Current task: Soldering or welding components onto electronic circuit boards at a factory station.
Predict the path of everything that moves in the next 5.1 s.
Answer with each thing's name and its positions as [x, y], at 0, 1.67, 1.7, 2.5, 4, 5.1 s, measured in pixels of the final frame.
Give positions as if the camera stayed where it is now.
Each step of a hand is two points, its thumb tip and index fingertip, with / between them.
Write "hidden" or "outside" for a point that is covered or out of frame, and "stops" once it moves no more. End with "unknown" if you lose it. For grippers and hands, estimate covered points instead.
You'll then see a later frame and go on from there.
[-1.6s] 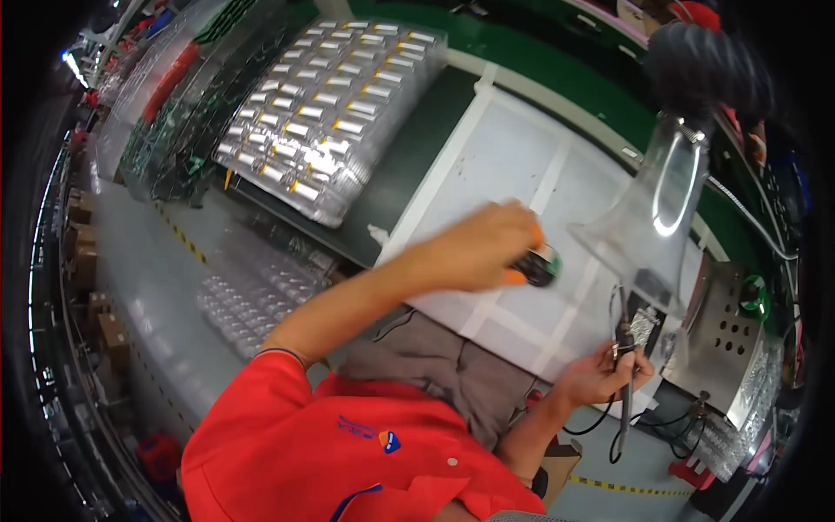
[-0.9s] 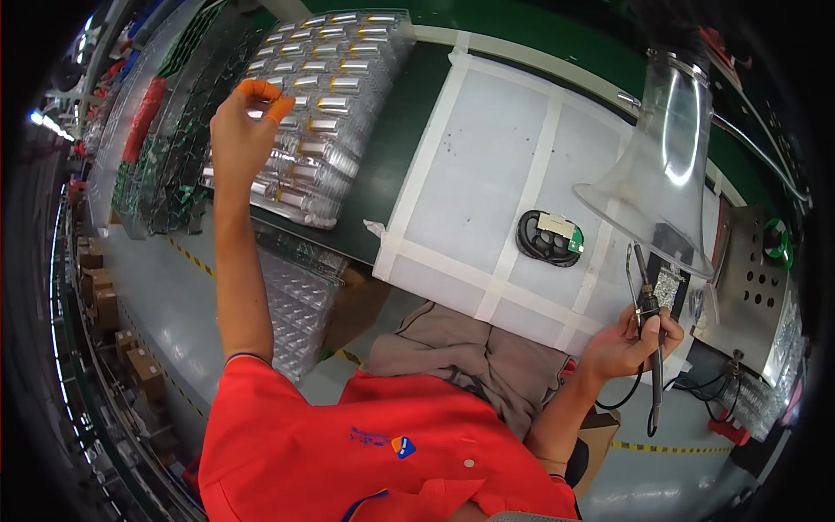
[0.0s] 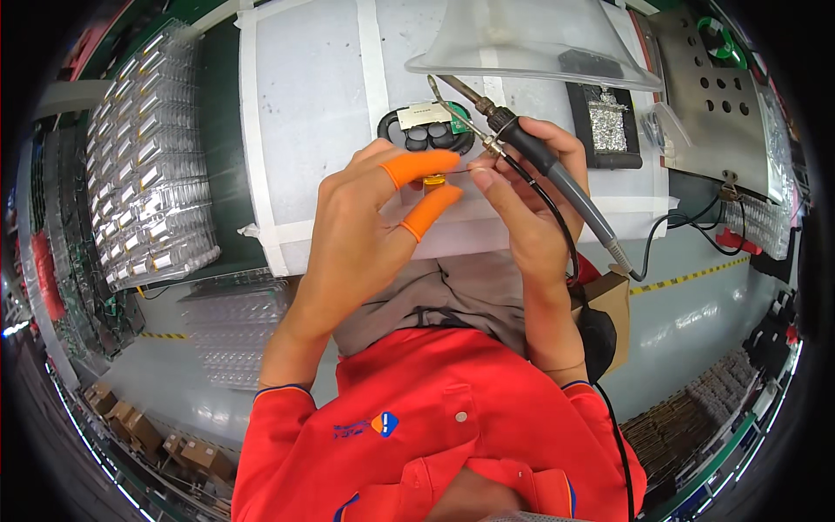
soldering iron with solder feed tube: [541, 159] [565, 184] [568, 184] [572, 173] [610, 205] [615, 202]
black oval housing with green circuit board: [425, 129] [443, 128] [444, 127] [441, 127] [316, 73] outside
small silver battery with yellow tape: [429, 181] hidden hidden [412, 112] [261, 67] outside
left hand: [448, 197]/[449, 168] [421, 124]/[426, 112] [420, 124]/[426, 112] [419, 119]/[422, 105] [288, 54]/[286, 55] outside
right hand: [478, 178]/[522, 121] [553, 172]/[568, 168] [554, 172]/[570, 168] [551, 155]/[565, 153] [608, 188]/[615, 188] [610, 182]/[613, 187]

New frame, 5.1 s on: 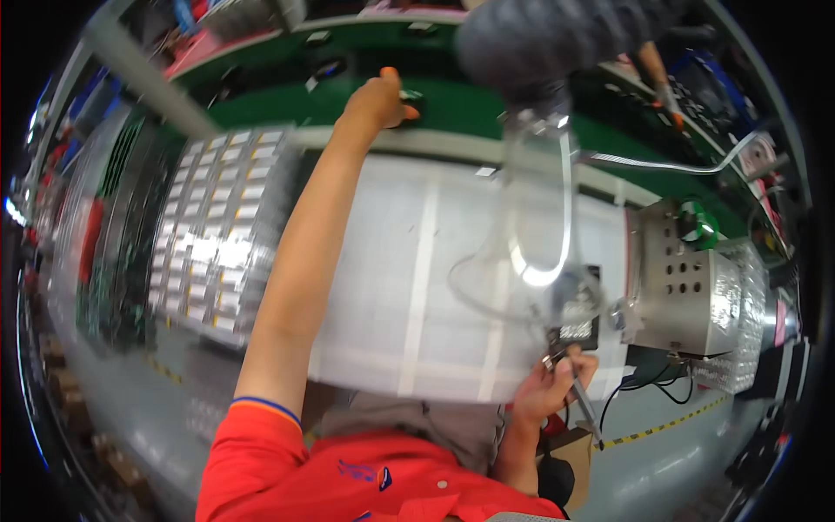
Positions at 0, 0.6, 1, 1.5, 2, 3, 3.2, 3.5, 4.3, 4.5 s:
soldering iron with solder feed tube: [570, 375] [575, 362] [576, 367] [505, 349] [507, 351] [520, 368] [524, 369] stops
black oval housing with green circuit board: [406, 104] [439, 318] [439, 318] [439, 318] [439, 318] [448, 318] stops
small silver battery with yellow tape: hidden hidden [205, 256] [427, 344] [439, 355] [433, 310] [434, 310] hidden hidden hidden
left hand: [405, 112]/[386, 89] [255, 270]/[231, 250] [226, 258]/[211, 250] [436, 351]/[436, 340] [453, 365]/[453, 354] [434, 317]/[442, 310] [438, 315]/[442, 310] [442, 308]/[444, 303] stops
right hand: [568, 360]/[571, 363] [584, 355]/[581, 356] [583, 360]/[584, 354] [469, 364]/[501, 331] [469, 365]/[501, 331] [505, 355]/[520, 354] [511, 357]/[525, 356] [515, 358]/[527, 356] [509, 355]/[522, 355] [517, 353]/[529, 352]

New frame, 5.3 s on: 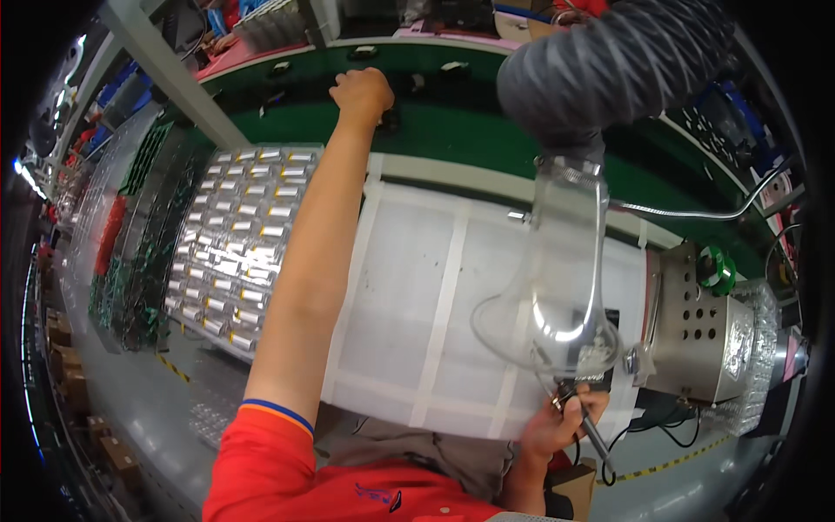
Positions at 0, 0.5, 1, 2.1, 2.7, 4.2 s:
soldering iron with solder feed tube: [575, 407] [574, 409] [589, 403] [569, 409] [536, 404] [534, 397]
black oval housing with green circuit board: [386, 117] [374, 92] hidden hidden hidden hidden
black oval housing with green circuit board: hidden [443, 79] [430, 307] [451, 346] stops
small silver battery with yellow tape: hidden hidden hidden [300, 274] [434, 333] [434, 336]
left hand: [380, 97]/[373, 89] [448, 97]/[448, 80] [437, 328]/[420, 295] [307, 293]/[306, 274] [446, 344]/[448, 338] [444, 345]/[446, 339]
right hand: [577, 401]/[580, 399] [572, 401]/[579, 400] [596, 398]/[593, 400] [575, 403]/[578, 401] [530, 395]/[542, 392] [528, 393]/[538, 389]

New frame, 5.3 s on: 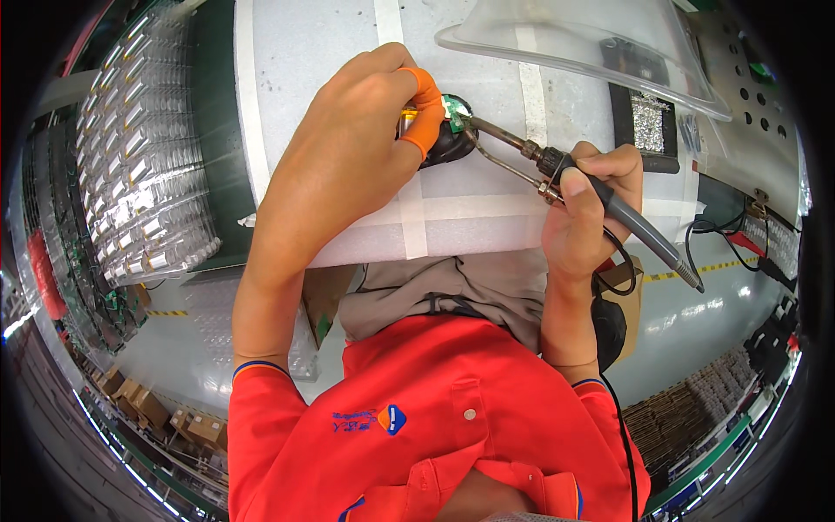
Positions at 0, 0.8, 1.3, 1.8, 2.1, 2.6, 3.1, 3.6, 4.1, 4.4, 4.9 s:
soldering iron with solder feed tube: [584, 183] [639, 202] [639, 218] [653, 198] [656, 198] [655, 198] [605, 187] [603, 178] [602, 180] [606, 183] [607, 174]
black oval housing with green circuit board: [441, 130] outside outside hidden hidden hidden hidden hidden hidden hidden hidden
black oval housing with green circuit board: hidden hidden hidden [385, 84] [453, 123] [453, 123] [453, 123] [453, 123] [461, 127] stops
small silver battery with yellow tape: [406, 119] outside outside hidden hidden hidden hidden hidden hidden hidden hidden
small silver battery with yellow tape: hidden hidden hidden hidden hidden [87, 203] [370, 118] [415, 113] [416, 120] [414, 119] [419, 105]
right hand: [566, 172]/[586, 170] [642, 189]/[646, 191] [638, 196]/[634, 198] [665, 189]/[658, 191] [666, 187]/[662, 190] [665, 189]/[659, 191] [596, 180]/[610, 170] [591, 169]/[608, 162] [596, 176]/[612, 163] [598, 177]/[614, 165] [596, 163]/[606, 159]

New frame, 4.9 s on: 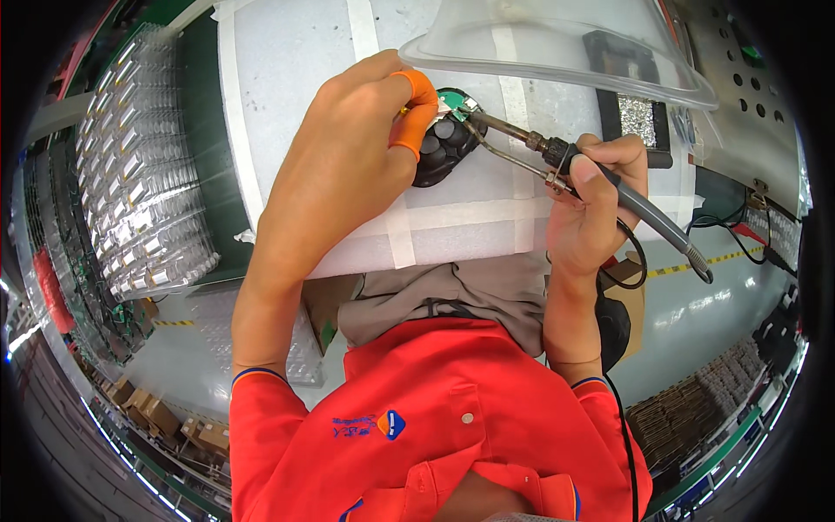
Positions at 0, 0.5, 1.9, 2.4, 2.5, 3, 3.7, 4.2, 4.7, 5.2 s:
soldering iron with solder feed tube: [594, 174] [586, 160] [584, 166] [629, 207] [644, 206] [632, 203] [644, 202] [653, 195] [644, 180] [639, 194]
black oval housing with green circuit board: [445, 136] [447, 137] [450, 134] [418, 138] [352, 93] outside outside hidden hidden hidden
small silver battery with yellow tape: [399, 116] hidden hidden hidden hidden hidden outside hidden hidden hidden
small silver battery with yellow tape: hidden hidden hidden hidden hidden hidden hidden hidden [114, 230] [180, 165]
left hand: [401, 121]/[417, 109] [423, 111]/[428, 98] [417, 118]/[427, 101] [388, 115]/[381, 110] [311, 75]/[306, 75] unknown
right hand: [581, 163]/[592, 158] [575, 152]/[589, 153] [573, 155]/[590, 154] [629, 184]/[631, 190] [644, 185]/[641, 195] [631, 191]/[633, 190] [643, 186]/[644, 191] [662, 175]/[655, 182] [659, 174]/[652, 179] [649, 185]/[647, 184]

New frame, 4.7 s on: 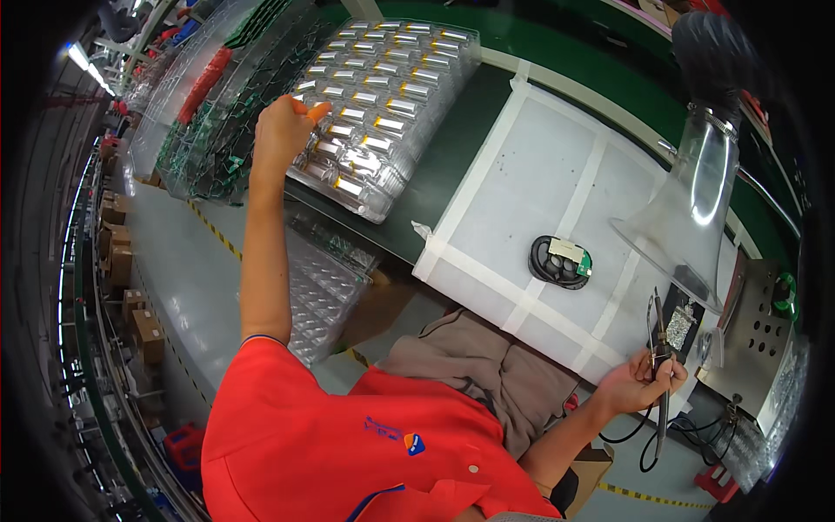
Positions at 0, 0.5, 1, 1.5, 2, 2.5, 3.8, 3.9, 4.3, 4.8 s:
soldering iron with solder feed tube: [663, 365] [657, 367] [623, 325] [626, 324] [618, 344] [619, 345] [620, 344] [621, 343] [653, 377] [649, 374]
black oval housing with green circuit board: [560, 261] [560, 261] [560, 261] [560, 261] [569, 267] [571, 269] [567, 269] [568, 269] [571, 118] hidden
small silver battery with yellow tape: [311, 115] [447, 152] [536, 305] [538, 292] [538, 247] [541, 251] hidden hidden hidden [474, 26]
left hand: [315, 112]/[297, 112] [454, 153]/[459, 141] [558, 308]/[567, 302] [569, 299]/[574, 291] [563, 256]/[571, 250] [565, 255]/[571, 252] [568, 255]/[573, 247] [568, 255]/[572, 247] [549, 91]/[540, 86] [549, 14]/[531, 2]
right hand: [674, 364]/[667, 367] [666, 363]/[664, 364] [584, 319]/[629, 301] [588, 315]/[628, 301] [613, 331]/[624, 336] [614, 331]/[625, 336] [615, 330]/[626, 335] [615, 335]/[626, 339] [658, 369]/[659, 373] [656, 367]/[654, 371]

